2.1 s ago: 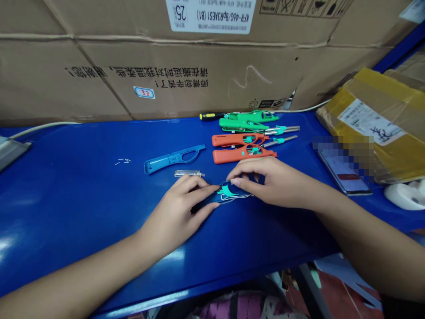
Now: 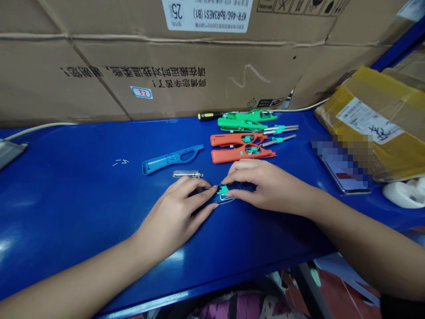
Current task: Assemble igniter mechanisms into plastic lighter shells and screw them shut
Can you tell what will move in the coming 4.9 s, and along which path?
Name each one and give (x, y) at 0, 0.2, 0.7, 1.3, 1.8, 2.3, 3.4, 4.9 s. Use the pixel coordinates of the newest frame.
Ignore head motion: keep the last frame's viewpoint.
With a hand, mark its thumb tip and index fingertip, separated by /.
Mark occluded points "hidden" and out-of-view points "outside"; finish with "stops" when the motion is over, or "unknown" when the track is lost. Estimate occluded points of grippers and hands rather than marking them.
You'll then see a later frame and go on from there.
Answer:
clear lighter fuel tank: (187, 174) (187, 174) (187, 174) (187, 174) (187, 174) (187, 174) (184, 172) (201, 197)
blue lighter shell with igniter mechanism: (226, 192) (226, 192) (224, 189) (225, 188) (224, 187) (223, 185) (222, 181) (222, 180)
left hand: (215, 206)/(221, 191) (215, 206)/(220, 192) (211, 203)/(215, 190) (207, 202)/(216, 185) (204, 201)/(212, 187) (205, 200)/(217, 187) (184, 177)/(184, 170) (202, 202)/(209, 194)
right hand: (229, 193)/(222, 188) (228, 192)/(226, 193) (228, 185)/(227, 186) (227, 186)/(234, 186) (228, 187)/(231, 183) (226, 185)/(227, 188) (230, 196)/(228, 195) (227, 191)/(227, 193)

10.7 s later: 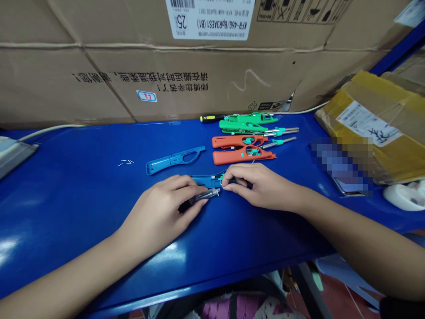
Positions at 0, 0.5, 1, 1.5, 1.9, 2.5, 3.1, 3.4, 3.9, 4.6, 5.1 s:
right hand: (226, 188)/(227, 190) (226, 191)/(224, 193) (226, 193)/(224, 195) (226, 193)/(224, 193) (226, 190)/(227, 193) (227, 192)/(220, 194) (227, 192)/(226, 195) (229, 195)/(225, 198) stops

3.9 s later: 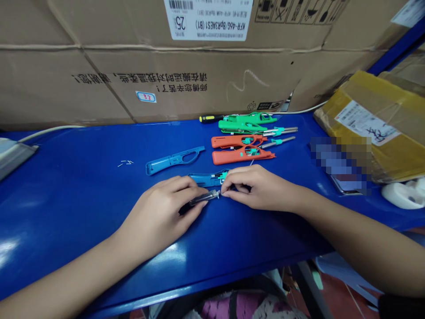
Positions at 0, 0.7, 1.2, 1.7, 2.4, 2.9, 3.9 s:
clear lighter fuel tank: (203, 198) (204, 199) (205, 201) (205, 200) (205, 198) (205, 197) (204, 184)
left hand: (205, 203)/(211, 196) (203, 205)/(211, 198) (206, 205)/(214, 198) (205, 204)/(214, 197) (204, 204)/(213, 195) (205, 202)/(213, 195) (203, 188)/(210, 178)
right hand: (226, 194)/(223, 198) (227, 194)/(223, 198) (226, 194)/(224, 199) (227, 195)/(224, 199) (227, 194)/(225, 198) (227, 195)/(226, 199) (220, 183)/(218, 185)

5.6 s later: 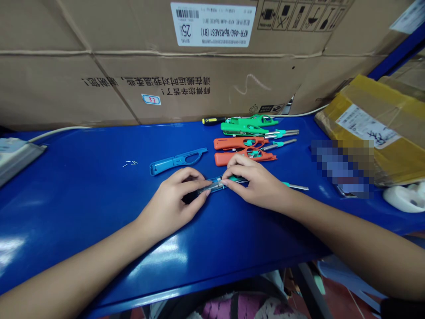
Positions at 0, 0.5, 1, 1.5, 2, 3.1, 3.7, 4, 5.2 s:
right hand: (224, 181)/(224, 184) (228, 177)/(227, 180) (230, 186)/(225, 185) (229, 190)/(225, 186) (229, 188)/(227, 187) (230, 178)/(226, 180) (230, 189)/(224, 188) (232, 188)/(227, 187) (236, 184)/(231, 183)

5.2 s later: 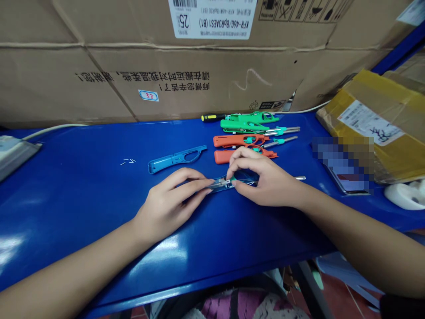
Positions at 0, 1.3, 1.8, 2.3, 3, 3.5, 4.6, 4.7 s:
right hand: (236, 182)/(231, 182) (231, 185)/(229, 186) (230, 182)/(229, 184) (229, 182)/(229, 184) (228, 183)/(228, 186) (227, 182)/(227, 182) (228, 177)/(228, 178) (228, 178)/(227, 178)

